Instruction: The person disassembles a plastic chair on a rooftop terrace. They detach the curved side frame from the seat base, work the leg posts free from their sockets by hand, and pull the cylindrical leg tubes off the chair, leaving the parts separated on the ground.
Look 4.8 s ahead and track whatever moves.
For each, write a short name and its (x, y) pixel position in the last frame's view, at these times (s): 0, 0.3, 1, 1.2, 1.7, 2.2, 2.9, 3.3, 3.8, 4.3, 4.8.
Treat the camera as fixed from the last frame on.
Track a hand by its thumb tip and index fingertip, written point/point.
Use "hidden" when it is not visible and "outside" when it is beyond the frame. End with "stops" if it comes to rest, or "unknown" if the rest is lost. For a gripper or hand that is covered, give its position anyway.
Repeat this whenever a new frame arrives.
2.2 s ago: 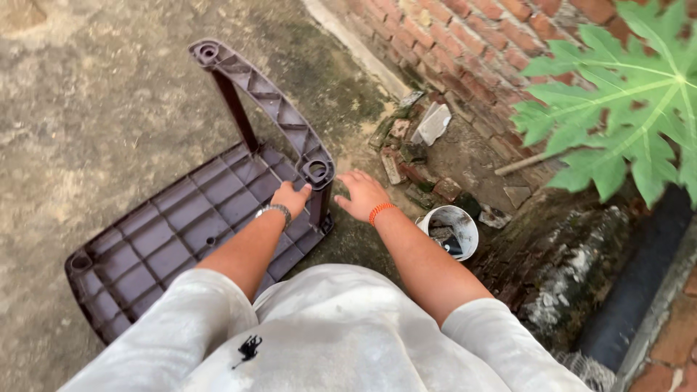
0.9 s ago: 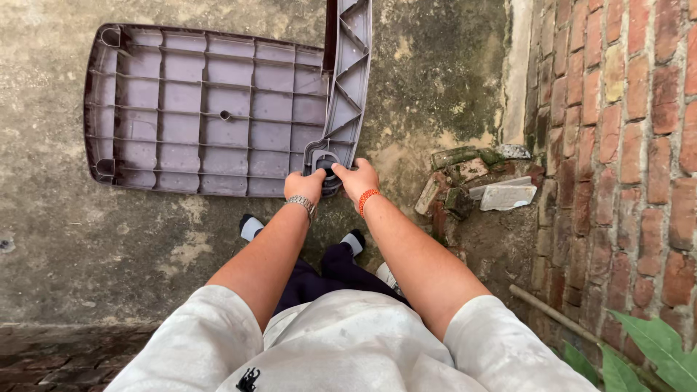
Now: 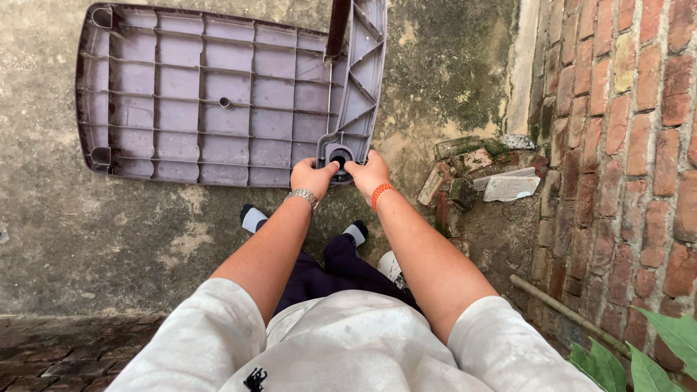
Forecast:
curved purple plastic side frame: (365, 60) (364, 62) (367, 66) (366, 58) (372, 57) (370, 67) (368, 73) (370, 74) (371, 68) (371, 64) (370, 56)
left hand: (335, 164)/(325, 166) (334, 155)/(322, 157) (321, 135)/(321, 150) (317, 139)/(322, 151) (310, 148)/(320, 151) (311, 150)/(320, 154) (313, 148)/(323, 147) (316, 151)/(320, 151) (312, 147)/(320, 146) (311, 145)/(319, 152) (312, 145)/(318, 156)
right hand: (346, 164)/(355, 160) (346, 163)/(351, 157) (367, 107)/(384, 87) (349, 98)/(365, 74) (312, 99)/(325, 71) (304, 113)/(312, 90) (293, 113)/(295, 89) (296, 110)/(300, 94) (313, 144)/(321, 114) (331, 115)/(354, 88) (306, 97)/(318, 69)

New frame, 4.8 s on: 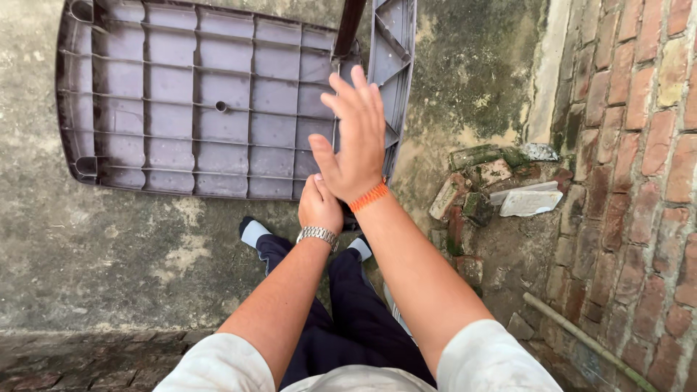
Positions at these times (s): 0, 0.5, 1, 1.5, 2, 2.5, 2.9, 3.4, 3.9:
curved purple plastic side frame: (390, 71) (391, 75) (387, 80) (386, 79) (384, 84) (384, 87) (385, 88) (386, 86) (387, 82)
left hand: (320, 175)/(326, 184) (320, 177)/(328, 186) (318, 177)/(326, 186) (332, 131)/(328, 124) (337, 142)/(326, 134) (349, 178)/(334, 152) (346, 176)/(327, 151) (326, 168)/(312, 160) (320, 175)/(324, 184)
right hand: (316, 140)/(331, 103) (351, 161)/(356, 134) (367, 170)/(388, 148) (380, 173)/(399, 156) (382, 175)/(391, 162) (383, 175)/(392, 163) (381, 176)/(390, 164) (381, 173)/(393, 162) (357, 179)/(380, 142)

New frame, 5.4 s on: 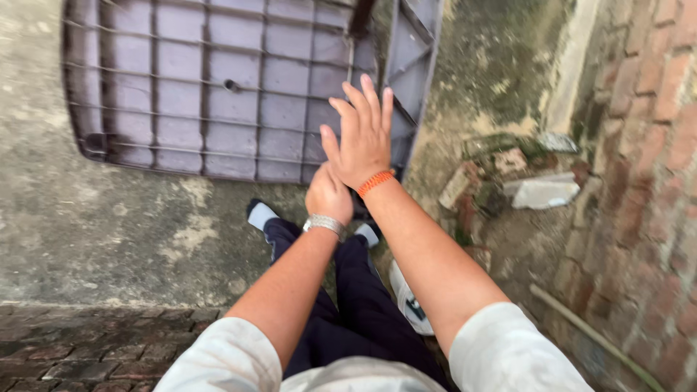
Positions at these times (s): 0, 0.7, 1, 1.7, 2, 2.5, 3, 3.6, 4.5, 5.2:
curved purple plastic side frame: (412, 63) (409, 59) (409, 33) (413, 18) (412, 17) (411, 8) (411, 10) (406, 2) (405, 38) (400, 43)
left hand: (339, 165)/(341, 165) (337, 163)/(339, 169) (331, 162)/(337, 170) (353, 148)/(347, 148) (353, 142)/(347, 152) (353, 145)/(349, 153) (353, 150)/(347, 158) (378, 146)/(341, 131) (399, 150)/(351, 119) (402, 151)/(355, 118)
right hand: (328, 127)/(338, 99) (343, 155)/(364, 124) (361, 108)/(400, 61) (352, 113)/(384, 71) (359, 108)/(383, 73) (355, 112)/(382, 76) (354, 117)/(375, 82) (348, 85)/(339, 45) (357, 9)/outside outside

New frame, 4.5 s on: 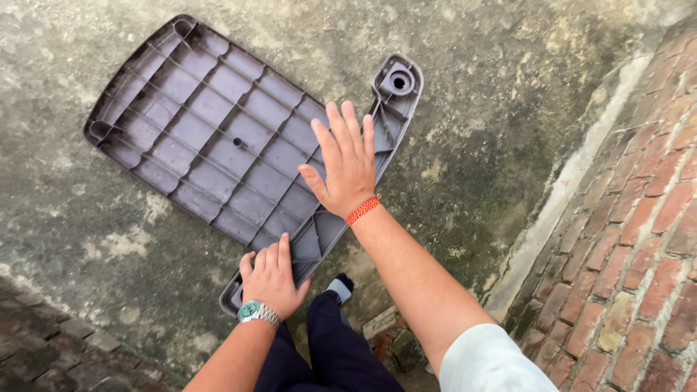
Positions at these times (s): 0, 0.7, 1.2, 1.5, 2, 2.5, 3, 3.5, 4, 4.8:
curved purple plastic side frame: (354, 196) (350, 197) (349, 195) (352, 196) (343, 208) (353, 192) (366, 176) (353, 197) (357, 190) (354, 181)
left hand: (310, 278)/(282, 233) (312, 280)/(286, 234) (314, 282)/(288, 234) (314, 285)/(289, 235) (315, 283)/(289, 235) (317, 281)/(290, 235) (287, 269)/(285, 247) (244, 260)/(247, 248) (256, 277)/(257, 258) (262, 272)/(253, 266)
right hand: (305, 170)/(321, 128) (329, 136)/(350, 101) (337, 123)/(369, 85) (349, 123)/(388, 90) (325, 151)/(359, 108) (319, 187)/(350, 150) (308, 237)/(349, 208) (259, 253)/(313, 231) (262, 283)/(286, 252) (270, 280)/(286, 277)

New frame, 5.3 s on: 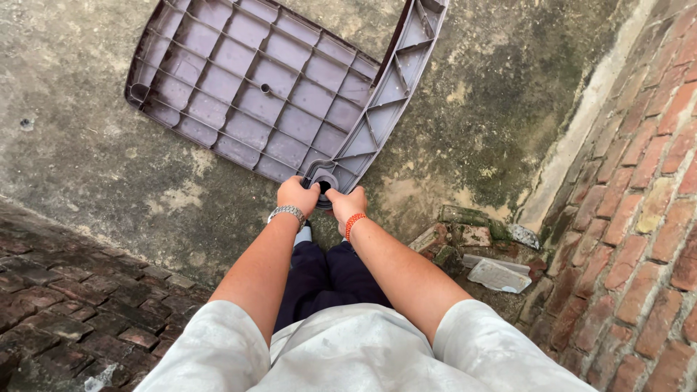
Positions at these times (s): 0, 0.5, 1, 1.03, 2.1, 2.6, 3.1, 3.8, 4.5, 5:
curved purple plastic side frame: (393, 89) (393, 84) (399, 82) (400, 81) (401, 105) (403, 80) (396, 80) (396, 80) (396, 80) hidden
left hand: (318, 184)/(307, 185) (320, 179)/(308, 173) (326, 178)/(315, 166) (327, 179)/(315, 167) (333, 195)/(318, 193) (324, 179)/(313, 147) (319, 197)/(311, 160) (212, 192)/(180, 154) (6, 191)/outside outside
right hand: (328, 190)/(342, 191) (330, 180)/(347, 179) (333, 182)/(356, 179) (333, 183)/(356, 180) (339, 198)/(343, 200) (337, 180)/(371, 160) (325, 189)/(336, 156) (208, 187)/(204, 144) outside outside

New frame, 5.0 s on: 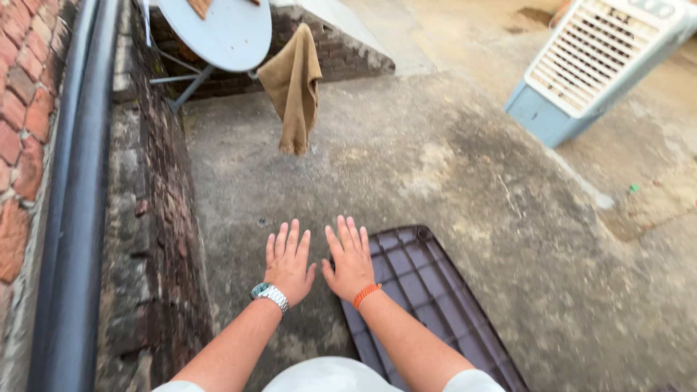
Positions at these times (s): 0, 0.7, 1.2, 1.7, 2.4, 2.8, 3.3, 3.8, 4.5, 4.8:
left hand: (313, 265)/(306, 230) (282, 169)/(281, 140) (273, 136)/(273, 108) (301, 96)/(302, 70) (322, 56)/(322, 35) (337, 45)/(335, 24) (357, 29)/(348, 10) (352, 17)/(342, 1) (319, 5)/outside outside
right hand: (325, 260)/(329, 226) (290, 165)/(297, 138) (281, 126)/(287, 101) (310, 91)/(316, 70) (325, 50)/(335, 38) (337, 37)/(346, 27) (364, 21)/(368, 10) (357, 10)/outside outside outside

